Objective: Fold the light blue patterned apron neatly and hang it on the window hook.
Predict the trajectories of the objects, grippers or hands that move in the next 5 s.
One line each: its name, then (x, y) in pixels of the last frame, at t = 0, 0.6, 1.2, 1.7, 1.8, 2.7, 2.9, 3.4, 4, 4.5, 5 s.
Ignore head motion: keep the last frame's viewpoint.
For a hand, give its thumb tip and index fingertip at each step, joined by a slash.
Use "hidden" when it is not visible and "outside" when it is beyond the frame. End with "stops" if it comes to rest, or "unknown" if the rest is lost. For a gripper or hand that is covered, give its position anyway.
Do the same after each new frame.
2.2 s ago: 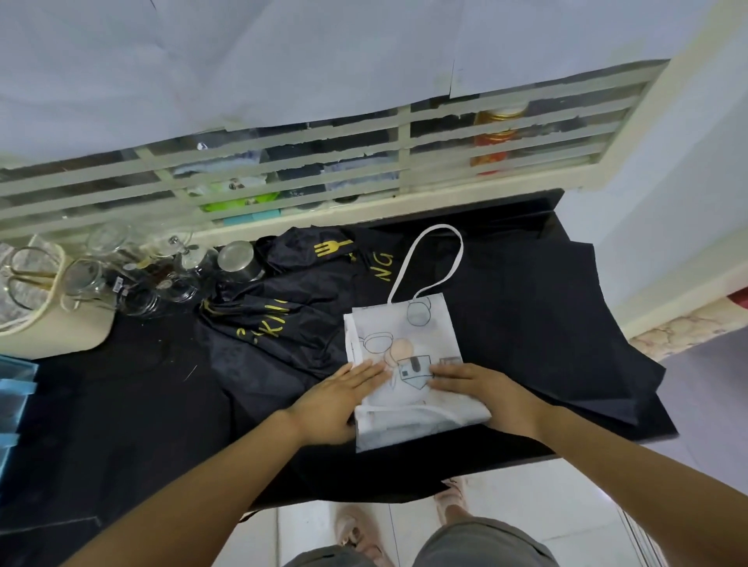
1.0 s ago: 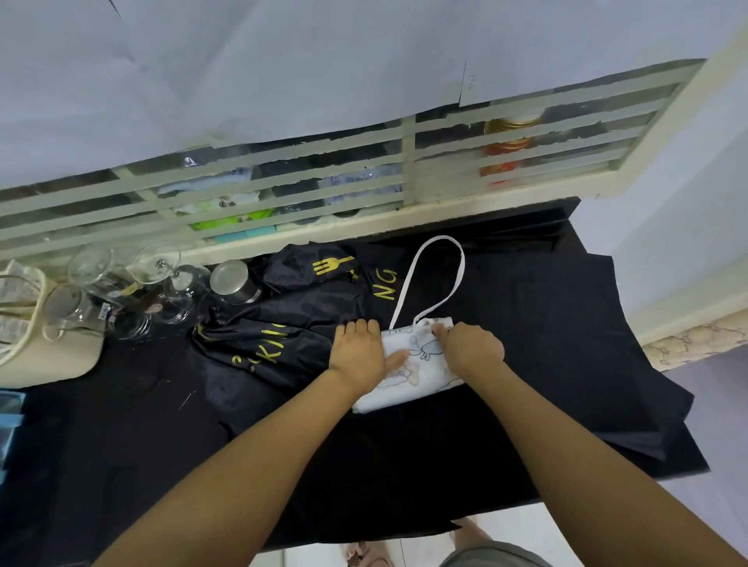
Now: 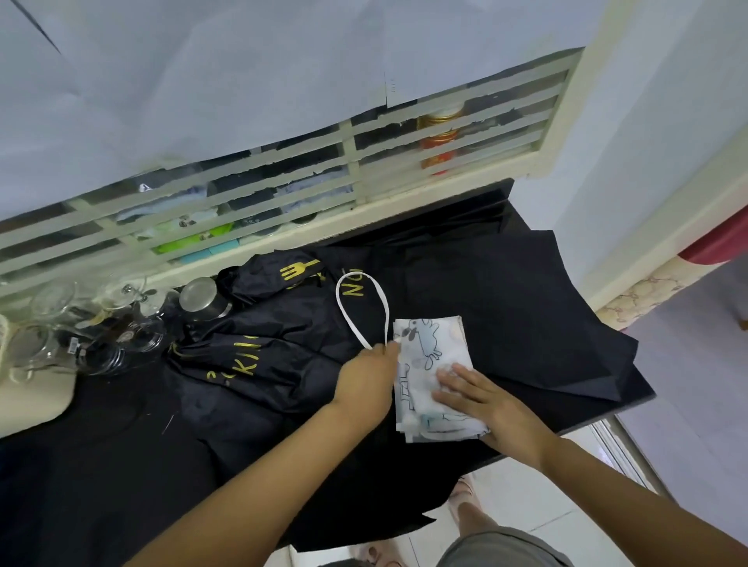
light blue patterned apron: (432, 376) (434, 352) (427, 353) (425, 360) (421, 362) (394, 245) (403, 217) (512, 221) (516, 131) (428, 170) (379, 109)
left hand: (382, 375)/(392, 345) (424, 369)/(426, 362) (414, 329)/(395, 326) (416, 325)/(398, 339) (417, 323)/(400, 336) (430, 285)/(419, 261) (399, 265)/(412, 228) (509, 231)/(494, 209) (555, 157)/(527, 115) (424, 186)/(424, 154) (394, 97)/(377, 106)
right hand: (473, 424)/(432, 388) (448, 381)/(456, 351) (442, 316)/(453, 340) (440, 329)/(444, 328) (428, 360)/(431, 343) (436, 203)/(410, 188) (440, 166)/(433, 130) (585, 137)/(541, 187) (651, 68)/(575, 99) (484, 158)/(501, 145) (426, 175)/(413, 108)

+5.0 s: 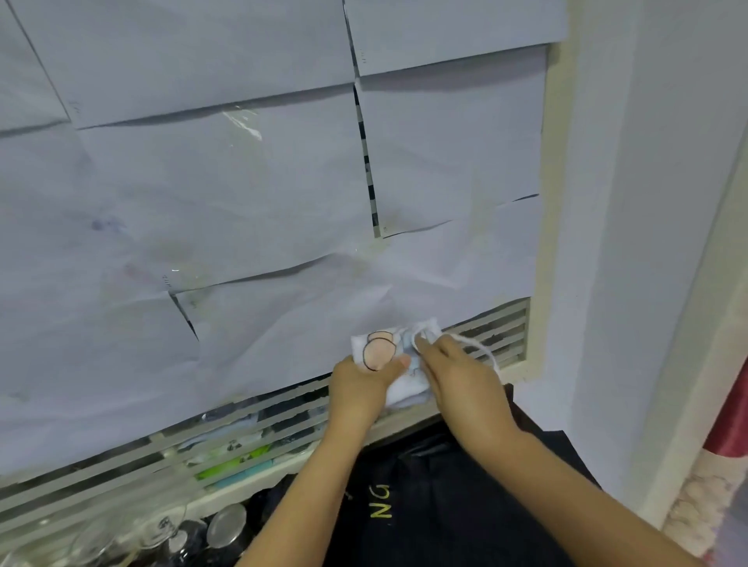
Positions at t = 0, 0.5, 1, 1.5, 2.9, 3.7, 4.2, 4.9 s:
light blue patterned apron: (397, 360) (417, 369) (409, 326) (426, 340) (485, 426) (468, 477) (485, 490) (466, 397)
left hand: (407, 355)/(396, 360) (429, 367)/(428, 368) (405, 319)/(411, 332) (428, 330)/(430, 325) (483, 410)/(470, 375) (477, 441)/(482, 435) (498, 475)/(523, 406) (458, 354)/(452, 364)
right hand: (435, 401)/(419, 357) (457, 419)/(426, 380) (474, 400)/(495, 430) (494, 362)/(475, 344) (498, 397)/(501, 389) (494, 410)/(474, 418) (485, 466)/(477, 427) (500, 424)/(489, 353)

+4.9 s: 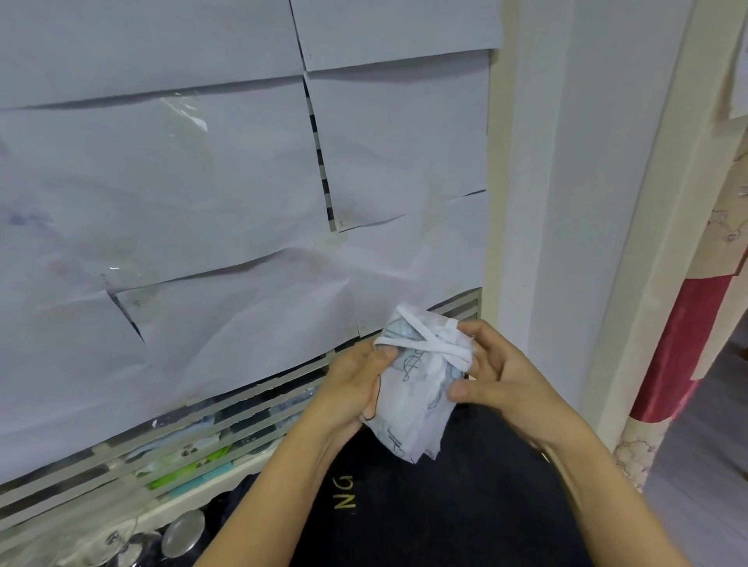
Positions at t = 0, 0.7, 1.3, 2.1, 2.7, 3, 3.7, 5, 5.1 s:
light blue patterned apron: (418, 381) (414, 348) (395, 303) (385, 316) (419, 322) (412, 306) (385, 286) (219, 157) (213, 145)
left hand: (410, 341)/(407, 352) (407, 339)/(397, 309) (390, 295)/(382, 270) (390, 320)/(391, 296) (421, 311)/(438, 288) (419, 285)/(426, 269) (397, 282)/(387, 272) (214, 166)/(203, 179) (198, 137)/(193, 150)
right hand: (447, 403)/(439, 339) (458, 346)/(456, 323) (423, 311)/(429, 296) (444, 284)/(437, 269) (449, 322)/(475, 287) (441, 324)/(461, 271) (411, 287)/(445, 284) (222, 177)/(240, 184) (204, 151)/(219, 144)

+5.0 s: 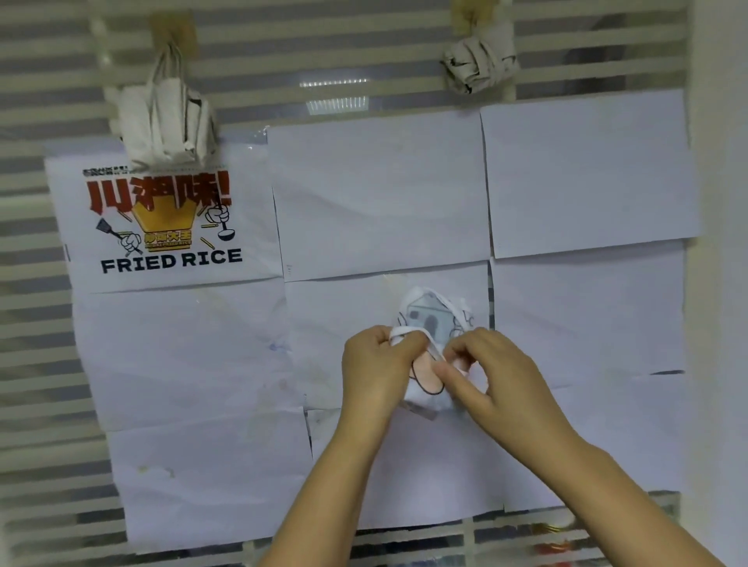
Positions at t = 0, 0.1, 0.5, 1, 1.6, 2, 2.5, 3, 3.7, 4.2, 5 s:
light blue patterned apron: (430, 341) (429, 333) (438, 372) (398, 238) (428, 285) (472, 211) (505, 60) (478, 40) (481, 39) (478, 65) hidden
left hand: (420, 343)/(414, 356) (417, 323)/(413, 334) (442, 331)/(460, 346) (448, 258)/(428, 191) (393, 302)/(414, 278) (437, 232)/(444, 224) (514, 65)/(504, 76) (468, 42)/(465, 56) (452, 42)/(454, 42) (463, 72)/(442, 69) (386, 451)/(375, 445)
right hand: (436, 364)/(442, 365) (427, 344)/(433, 333) (433, 331)/(436, 331) (425, 205)/(409, 213) (431, 236)/(460, 227) (488, 151)/(465, 124) outside/(525, 29) outside (469, 2)/(481, 14) (487, 10)/(483, 29) (428, 424)/(444, 414)

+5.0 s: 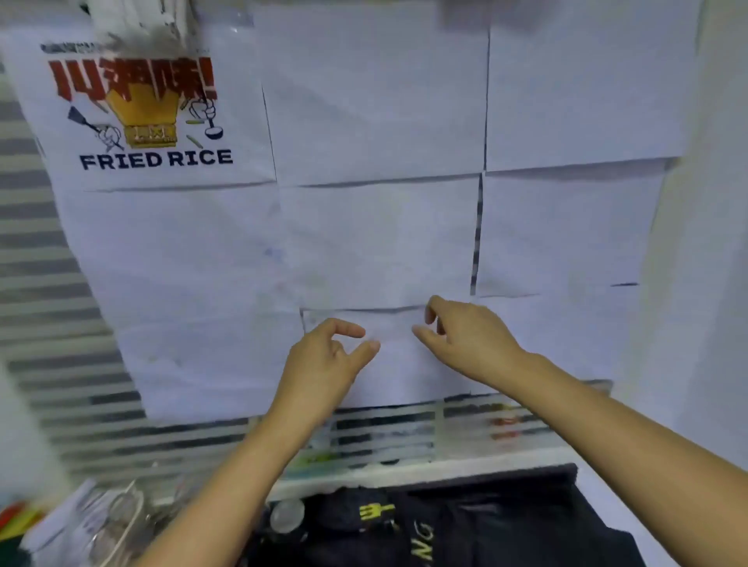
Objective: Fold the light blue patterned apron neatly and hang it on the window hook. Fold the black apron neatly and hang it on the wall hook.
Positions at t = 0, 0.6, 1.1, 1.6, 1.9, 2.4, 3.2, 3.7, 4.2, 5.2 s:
left hand: (379, 339)/(369, 335) outside outside outside outside outside outside outside outside outside
right hand: (415, 323)/(429, 316) outside outside outside outside outside outside outside unknown

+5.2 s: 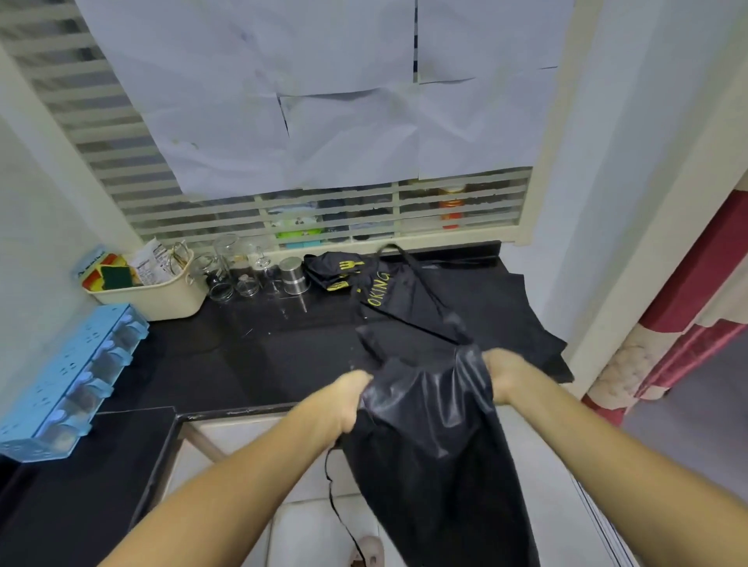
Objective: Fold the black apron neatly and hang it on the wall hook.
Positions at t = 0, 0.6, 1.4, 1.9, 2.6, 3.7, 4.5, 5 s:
black apron with yellow lettering: (442, 462) (361, 329) (395, 327) (410, 324) (404, 315) (398, 312) (372, 323) (399, 318)
left hand: (372, 384)/(383, 397) (320, 205)/(318, 233) (346, 310)/(328, 311) (335, 298)/(357, 305) (326, 263)/(302, 290) (269, 283)/(253, 288) (382, 345)/(367, 306) (383, 335)/(361, 314)
right hand: (473, 359)/(465, 363) (413, 312)/(406, 320) (429, 274)/(434, 281) (423, 269)/(426, 276) (421, 267)/(432, 275) (416, 241)/(430, 249) (471, 298)/(480, 296) (428, 375)/(424, 340)

